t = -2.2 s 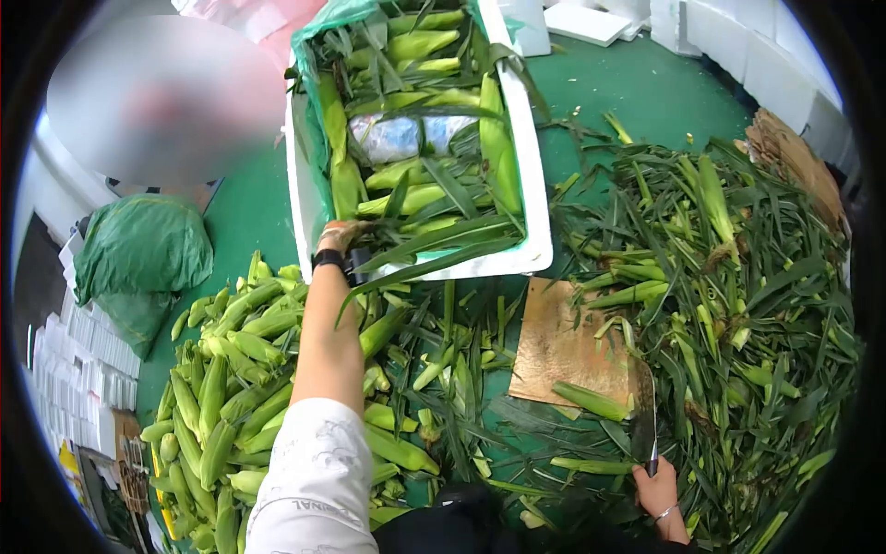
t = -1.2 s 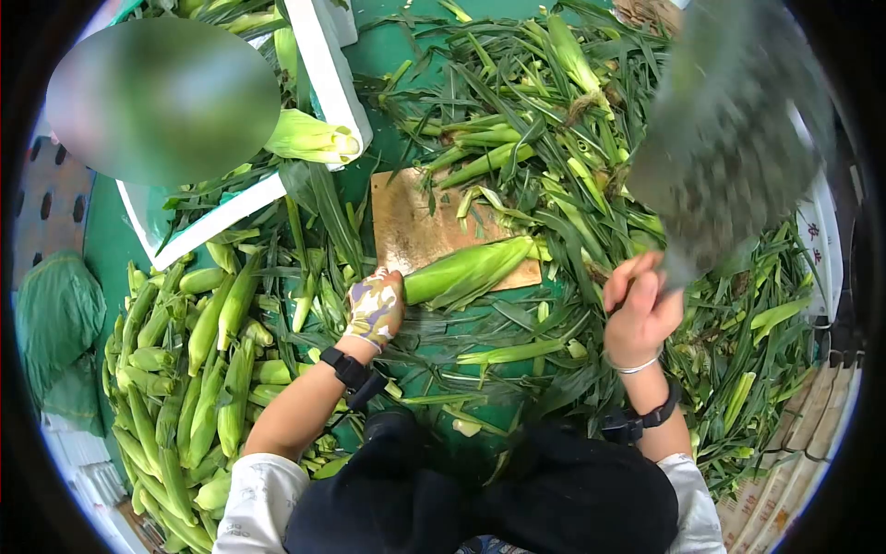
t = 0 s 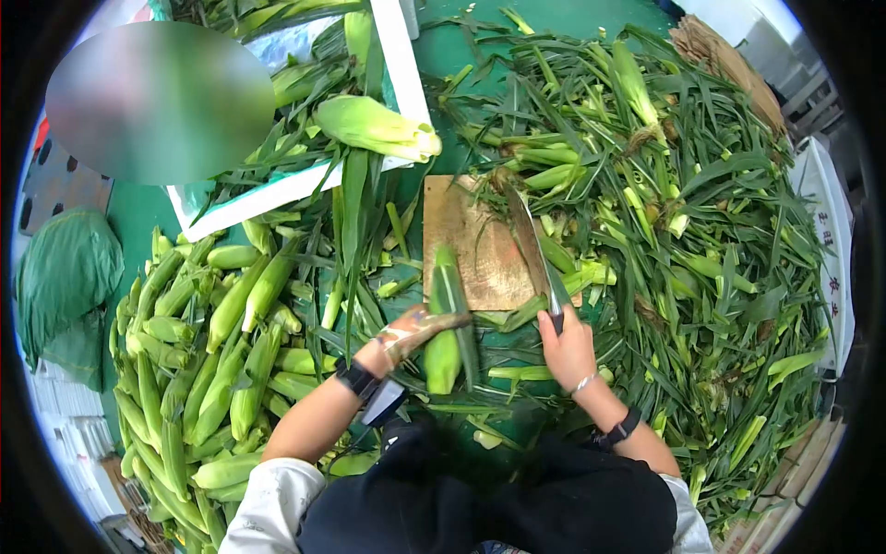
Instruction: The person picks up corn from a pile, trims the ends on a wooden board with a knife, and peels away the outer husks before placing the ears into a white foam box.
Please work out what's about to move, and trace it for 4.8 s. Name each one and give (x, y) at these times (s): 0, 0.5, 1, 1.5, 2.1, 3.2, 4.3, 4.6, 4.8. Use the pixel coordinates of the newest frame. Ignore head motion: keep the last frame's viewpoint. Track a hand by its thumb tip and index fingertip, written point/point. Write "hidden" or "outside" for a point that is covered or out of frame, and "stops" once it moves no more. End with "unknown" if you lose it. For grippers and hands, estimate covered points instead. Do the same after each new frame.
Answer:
steel cleaver: (530, 249) (514, 267) (598, 250) (601, 293) (675, 173) (599, 242) (625, 224) (507, 243) (516, 266)
pale green ear of corn: (374, 127) (374, 127) (374, 127) (418, 186) (505, 257) (430, 273) (457, 278) (453, 284) (417, 310)
left hand: (457, 325)/(446, 312) (432, 378)/(428, 334) (195, 245)/(174, 200) (526, 249)/(534, 231) (471, 283)/(447, 250) (467, 312)/(466, 283) (419, 313)/(420, 273) (417, 318)/(413, 284) (421, 333)/(420, 322)
right hand: (539, 317)/(554, 324) (549, 315)/(564, 313) (607, 304)/(618, 316) (604, 351)/(616, 366) (666, 279)/(665, 298) (606, 283)/(620, 296) (622, 292)/(632, 303) (533, 315)/(542, 323) (530, 325)/(542, 336)

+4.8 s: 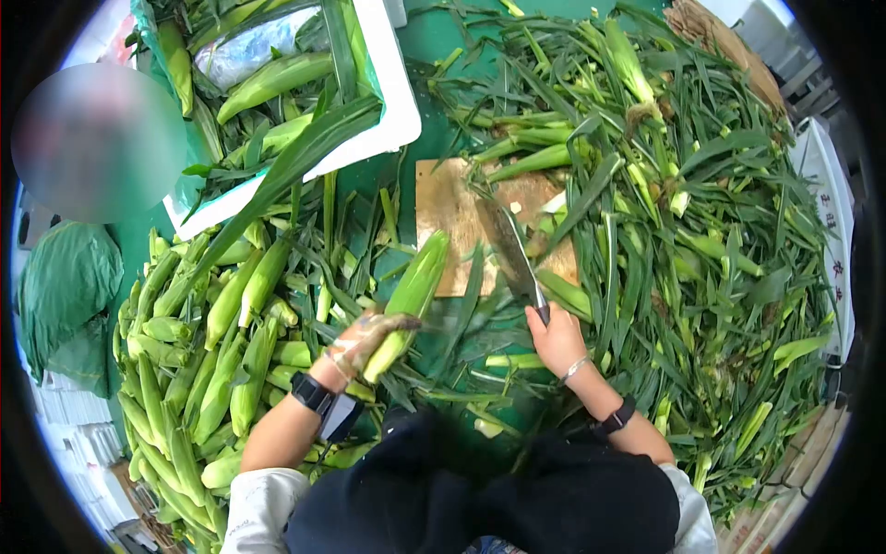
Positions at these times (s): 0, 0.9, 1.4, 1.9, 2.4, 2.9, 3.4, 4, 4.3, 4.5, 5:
steel cleaver: (511, 249) (623, 252) (612, 251) (629, 267) (545, 261) (387, 338) (388, 329) (568, 277) (515, 213) (505, 217) (537, 227)
wooden cutting board: (496, 227) (496, 227) (500, 235) (399, 297) (453, 297) stops
green ear of corn: (280, 136) (280, 136) (280, 136) (280, 136) (280, 136) (301, 130) (286, 108) (414, 247) (405, 251) (423, 257) (461, 262)
left hand: (414, 321)/(414, 309) (183, 382)/(159, 361) (438, 221)/(436, 228) (344, 309)/(322, 302) (395, 234)/(389, 204) (262, 155)/(270, 125) (242, 188)/(222, 133) (377, 301)/(348, 263) (352, 308)/(331, 306) (378, 332)/(353, 320) (402, 316)/(397, 283)
right hand: (527, 310)/(540, 321) (632, 300)/(642, 306) (605, 305)/(610, 316) (634, 317)/(643, 323) (546, 330)/(555, 336) (453, 372)/(456, 351) (460, 361)/(456, 329) (585, 338)/(600, 343) (521, 278)/(531, 273) (519, 277)/(525, 266) (550, 276)/(561, 280)

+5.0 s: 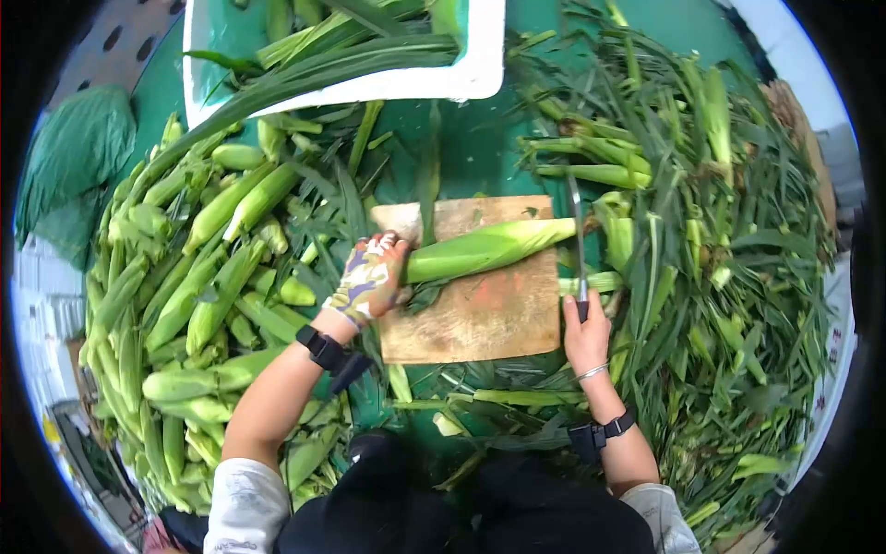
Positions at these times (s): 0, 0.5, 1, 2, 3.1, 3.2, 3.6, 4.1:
steel cleaver: (576, 242) (549, 284) (627, 185) (515, 271) (624, 234) (618, 243) (611, 275) (595, 285)
green ear of corn: (485, 249) (449, 270) (452, 294) (428, 278) hidden hidden hidden hidden
green ear of corn: (312, 39) (312, 39) (312, 39) (312, 39) (312, 39) (312, 39) (370, 25) (450, 281)
left hand: (400, 284)/(408, 247) (369, 314)/(371, 279) (391, 357)/(386, 332) (402, 323)/(386, 291) (74, 266)/(52, 270) (129, 133)/(99, 120) (328, 52)/(323, 16) (387, 344)/(379, 285)
right hand: (570, 298)/(579, 306) (566, 348)/(568, 357) (573, 330)/(572, 326) (533, 332)/(545, 342) (626, 299)/(632, 313) (621, 308)/(630, 321) (608, 344)/(616, 350) (591, 358)/(603, 363)

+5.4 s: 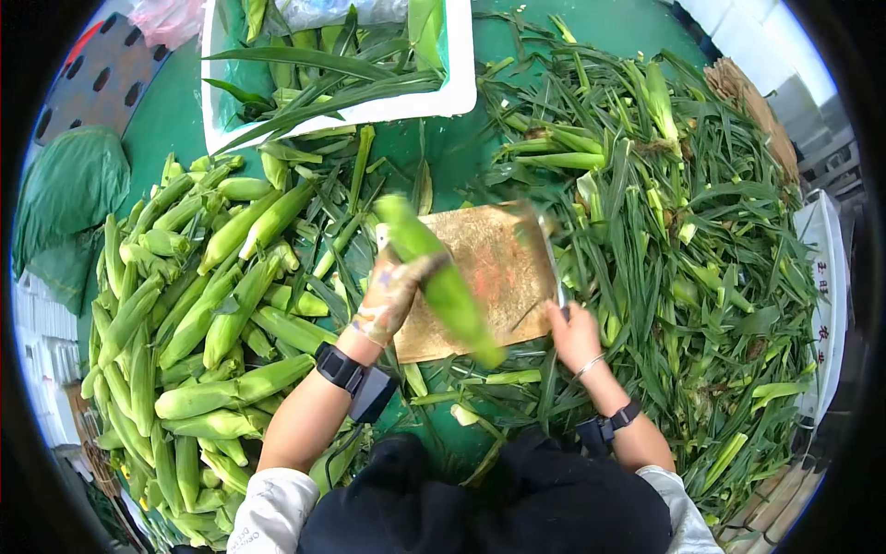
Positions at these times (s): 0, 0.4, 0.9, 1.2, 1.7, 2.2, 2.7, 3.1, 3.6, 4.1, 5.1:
steel cleaver: (544, 256) (511, 261) (590, 269) (552, 273) (570, 288) (601, 196) (504, 270) (611, 144) (502, 255) (486, 343) (541, 186)
green ear of corn: (440, 284) (422, 260) hidden hidden hidden hidden hidden hidden hidden hidden hidden
long green ear of corn: (425, 30) (425, 30) (425, 30) (425, 30) (424, 0) (460, 259) (420, 288) (389, 295) (406, 288) (440, 334) hidden
left hand: (436, 261)/(430, 240) (389, 264)/(394, 266) (105, 401)/(82, 376) (332, 57)/(328, 28) (418, 55)/(416, 51) (400, 321)/(391, 285) (372, 329)/(357, 316) (451, 310)/(426, 260) (392, 322)/(382, 288) (419, 381)/(404, 338) (142, 261)/(115, 241)
right hand: (550, 302)/(558, 319) (513, 315)/(523, 328) (592, 323)/(595, 336) (564, 331)/(576, 343) (575, 350)/(585, 366) (598, 279)/(598, 302) (528, 323)/(540, 335) (602, 243)/(598, 264) (514, 305)/(522, 322) (495, 366)/(510, 366) (547, 252)/(559, 261)

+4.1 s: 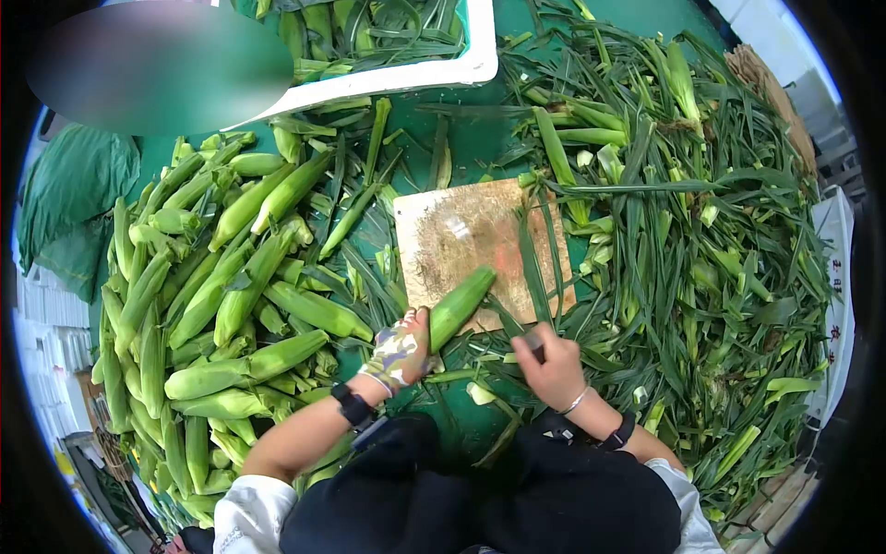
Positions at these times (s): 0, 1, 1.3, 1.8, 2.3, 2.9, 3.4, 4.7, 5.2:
steel cleaver: (507, 319) (570, 164) (465, 213) (470, 212) (468, 206) (482, 324) (546, 163) (495, 249) (722, 170)
slender green ear of corn: outside outside outside outside (399, 42) (429, 286) (399, 295) (420, 352) (419, 261)
left hand: (435, 358)/(421, 313) (149, 239)/(122, 220) outside outside/(275, 7) (350, 151)/(332, 132) (406, 362)/(402, 361) (431, 305)/(413, 270) (413, 298)/(429, 295) (382, 275)/(391, 246)
right hand: (516, 343)/(531, 343) (570, 226)/(581, 237) (498, 261)/(512, 253) (495, 262)/(510, 252) (498, 257)/(512, 250) (538, 370)/(556, 363) (559, 236)/(575, 255) (530, 288)/(550, 289) (610, 272)/(594, 284)

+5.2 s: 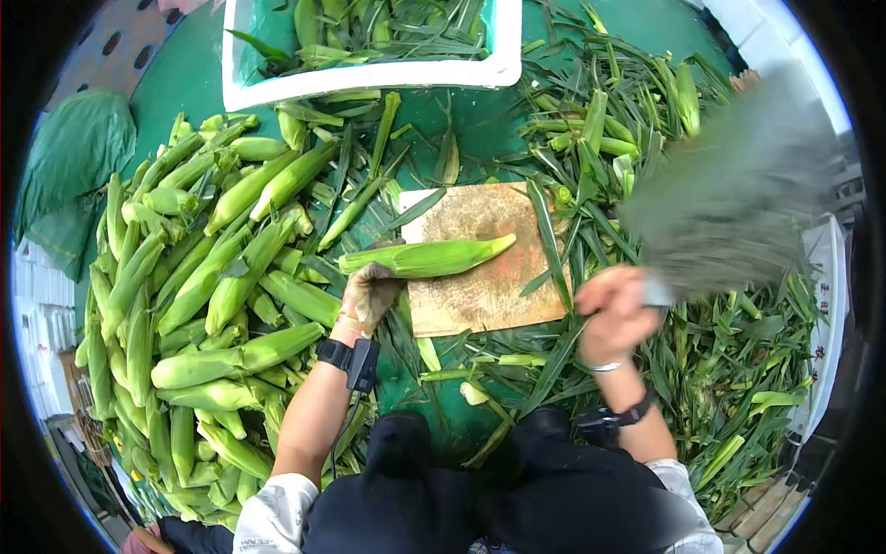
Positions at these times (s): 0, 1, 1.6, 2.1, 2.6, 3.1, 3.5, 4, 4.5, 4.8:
steel cleaver: (727, 194) (529, 240) (516, 243) stops
plastic-wrapped ice bottle: outside outside outside outside outside outside outside (338, 15) outside outside
left hand: (385, 270)/(395, 242) (56, 384)/(44, 378) outside outside (248, 29)/(226, 34) (244, 27)/(225, 32) (241, 30)/(227, 33) (241, 27)/(227, 33) (239, 44)/(236, 40) (250, 60)/(234, 54)
right hand: (620, 282)/(602, 292) (560, 294)/(568, 280) (427, 285)/(439, 248) (430, 286)/(440, 250) (438, 188)/(434, 168) outside (283, 3)/outside outside outside outside

